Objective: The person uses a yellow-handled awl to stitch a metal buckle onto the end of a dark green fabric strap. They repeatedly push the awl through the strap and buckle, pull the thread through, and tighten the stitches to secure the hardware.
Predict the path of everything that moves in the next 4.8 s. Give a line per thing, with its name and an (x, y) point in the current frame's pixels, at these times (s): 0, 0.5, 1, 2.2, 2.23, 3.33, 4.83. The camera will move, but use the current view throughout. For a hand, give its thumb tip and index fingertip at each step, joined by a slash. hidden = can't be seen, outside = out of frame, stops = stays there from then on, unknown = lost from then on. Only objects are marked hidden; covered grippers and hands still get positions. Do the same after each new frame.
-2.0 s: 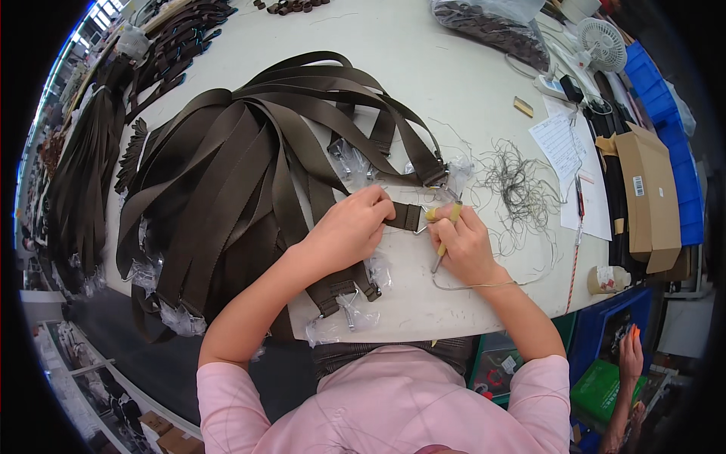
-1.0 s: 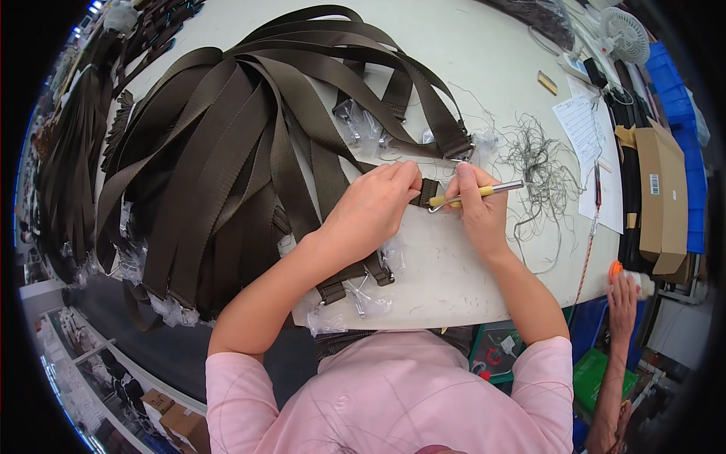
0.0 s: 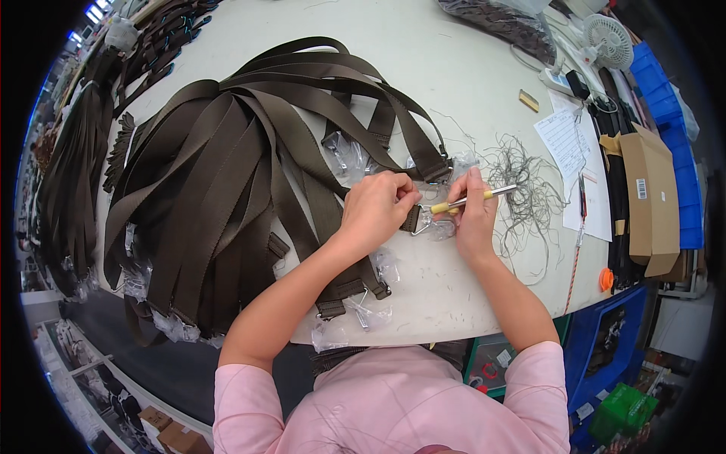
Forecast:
yellow-handled awl: (473, 200) (470, 199) (470, 199) (464, 211) (463, 211) (461, 210) (476, 200)
left hand: (417, 198)/(404, 196) (411, 182)/(407, 196) (411, 180)/(407, 195) (395, 226)/(400, 204) (395, 226)/(400, 204) (396, 224)/(401, 204) (393, 205)/(391, 197)
right hand: (475, 168)/(452, 199) (461, 173)/(441, 198) (458, 172)/(439, 199) (453, 185)/(439, 219) (454, 185)/(439, 218) (451, 183)/(437, 217) (475, 172)/(454, 205)

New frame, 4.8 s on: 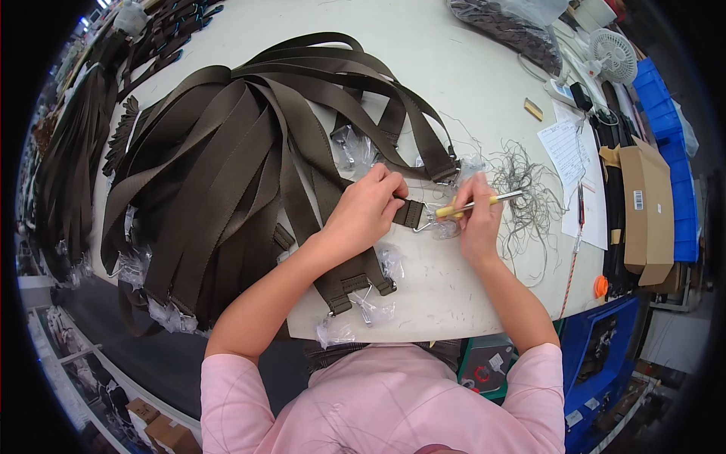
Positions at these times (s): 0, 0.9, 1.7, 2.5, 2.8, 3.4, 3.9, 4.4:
yellow-handled awl: (482, 202) (464, 207) (470, 202) (468, 201) (467, 200) (478, 205) (467, 200) (464, 199)
right hand: (482, 175)/(460, 206) (454, 180)/(440, 214) (462, 175)/(442, 201) (459, 175)/(439, 199) (458, 174)/(438, 200) (470, 177)/(447, 202) (458, 174)/(437, 199) (454, 174)/(436, 198)

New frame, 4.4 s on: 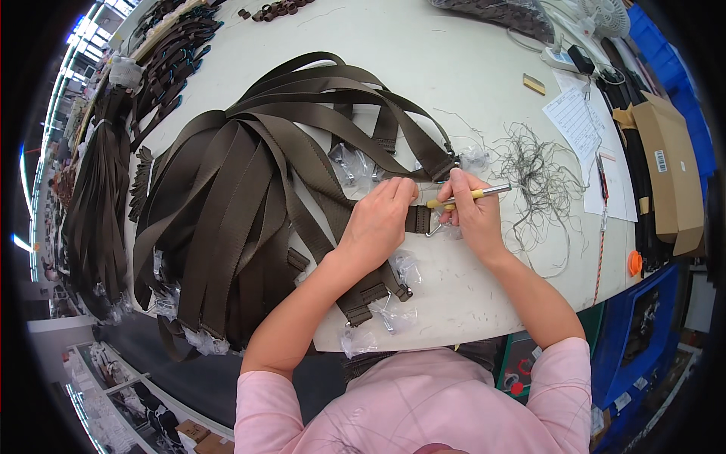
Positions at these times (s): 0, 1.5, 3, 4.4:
yellow-handled awl: (470, 195) (490, 139) (467, 222) (472, 135)
dark green strap with metal buckle: hidden hidden (404, 218) (384, 203)
dark green strap with plastic-wrapped clasp: (431, 158) (452, 134) (448, 142) (436, 133)
left hand: (406, 202)/(407, 198) (219, 298)/(221, 267) (393, 216)/(403, 207) (392, 191)/(400, 187)
right hand: (455, 171)/(442, 198) (456, 143)/(473, 140) (457, 229)/(458, 226) (440, 124)/(467, 124)

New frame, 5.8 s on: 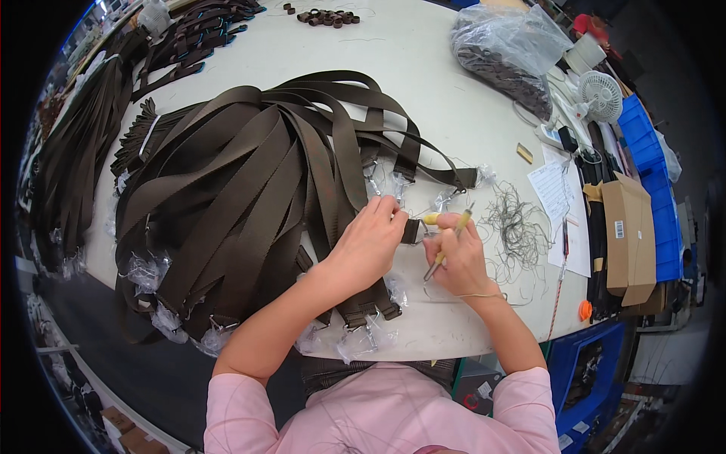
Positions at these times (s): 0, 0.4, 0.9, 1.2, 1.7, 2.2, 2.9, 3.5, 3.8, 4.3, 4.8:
yellow-handled awl: (449, 243) (449, 256) (441, 257) (438, 242) (435, 231) (428, 228) (462, 232) (455, 233) stops
left hand: (390, 241)/(403, 216) (400, 253)/(415, 231) (396, 243)/(398, 227) (401, 254)/(404, 225) (405, 252)/(405, 234) (411, 243)/(407, 233) (405, 225)/(399, 226) (408, 224)/(399, 225) (406, 222)/(397, 224) (396, 227)/(402, 214) (397, 228)/(402, 217)
right hand: (430, 240)/(440, 239) (435, 260)/(443, 256) (434, 262)/(436, 260) (428, 251)/(431, 246) (433, 242)/(430, 235) (423, 239)/(422, 231) (453, 207)/(437, 239) (445, 210)/(431, 240) (445, 209)/(431, 240) (449, 210)/(434, 240) (443, 210)/(430, 239)

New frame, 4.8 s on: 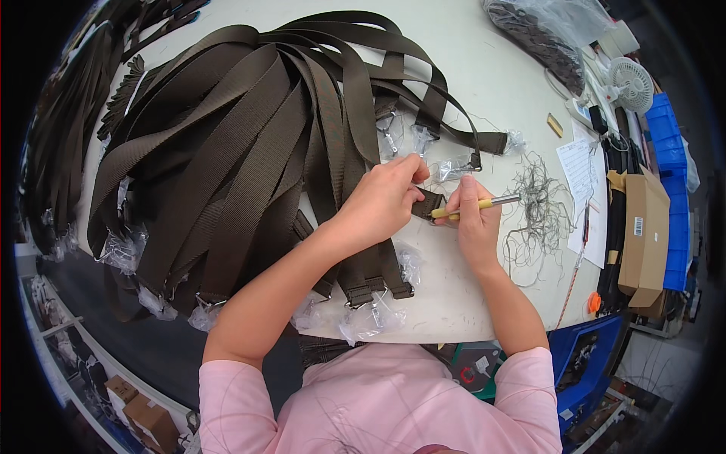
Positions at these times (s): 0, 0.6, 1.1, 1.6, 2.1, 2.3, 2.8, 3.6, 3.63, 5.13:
yellow-handled awl: (479, 204) (478, 204) (476, 236) (459, 222) (486, 211) (504, 210) (443, 211) (440, 213) (439, 212) (517, 213)
dark green strap with metal buckle: (427, 204) (427, 204) (421, 220) (415, 213) (419, 213) (416, 217) (413, 216) (412, 217) (412, 218) (422, 217)
left hand: (413, 192)/(419, 179) (410, 192)/(420, 179) (421, 207)/(419, 195) (396, 205)/(412, 191) (410, 213)/(407, 197) (413, 199)/(406, 190) (397, 211)/(409, 196) (401, 210)/(409, 195) (403, 209)/(410, 195) (430, 187)/(418, 189)
right hand: (468, 177)/(450, 208) (470, 174)/(454, 207) (453, 231)/(443, 219) (431, 230)/(441, 222) (463, 207)/(474, 209) (470, 198)/(490, 201) (418, 216)/(432, 213) (428, 214)/(432, 214) (428, 213)/(432, 214) (533, 185)/(486, 192)

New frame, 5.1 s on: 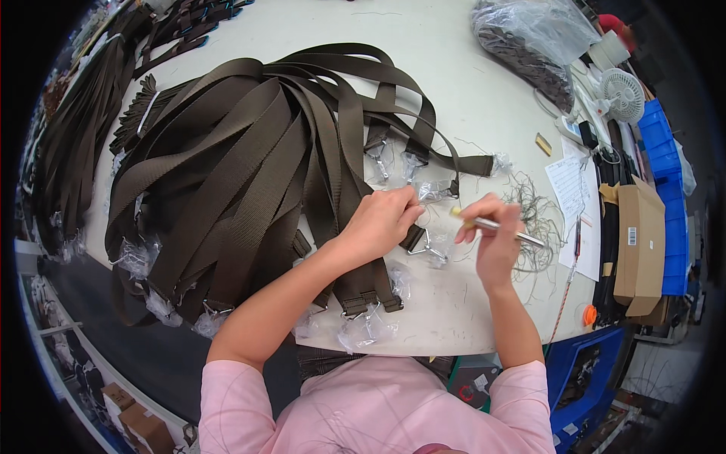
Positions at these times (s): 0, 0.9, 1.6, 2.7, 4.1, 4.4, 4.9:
yellow-handled awl: (499, 229) (471, 216) (472, 216) (469, 220) (469, 220) (475, 246) (456, 262)
dark green strap with metal buckle: (413, 237) (414, 238) (415, 237) (415, 238) (411, 235) (406, 221) (419, 237)
left hand: (420, 209)/(409, 211) (421, 207)/(409, 210) (420, 206)/(409, 209) (418, 200)/(408, 207) (416, 200)/(409, 203) (381, 223)/(394, 207) (402, 238)/(405, 226)
right hand: (513, 203)/(470, 211) (463, 192)/(446, 220) (464, 191)/(447, 221) (461, 194)/(443, 220) (460, 195)/(444, 220) (459, 234)/(453, 221) (438, 261)/(442, 254)

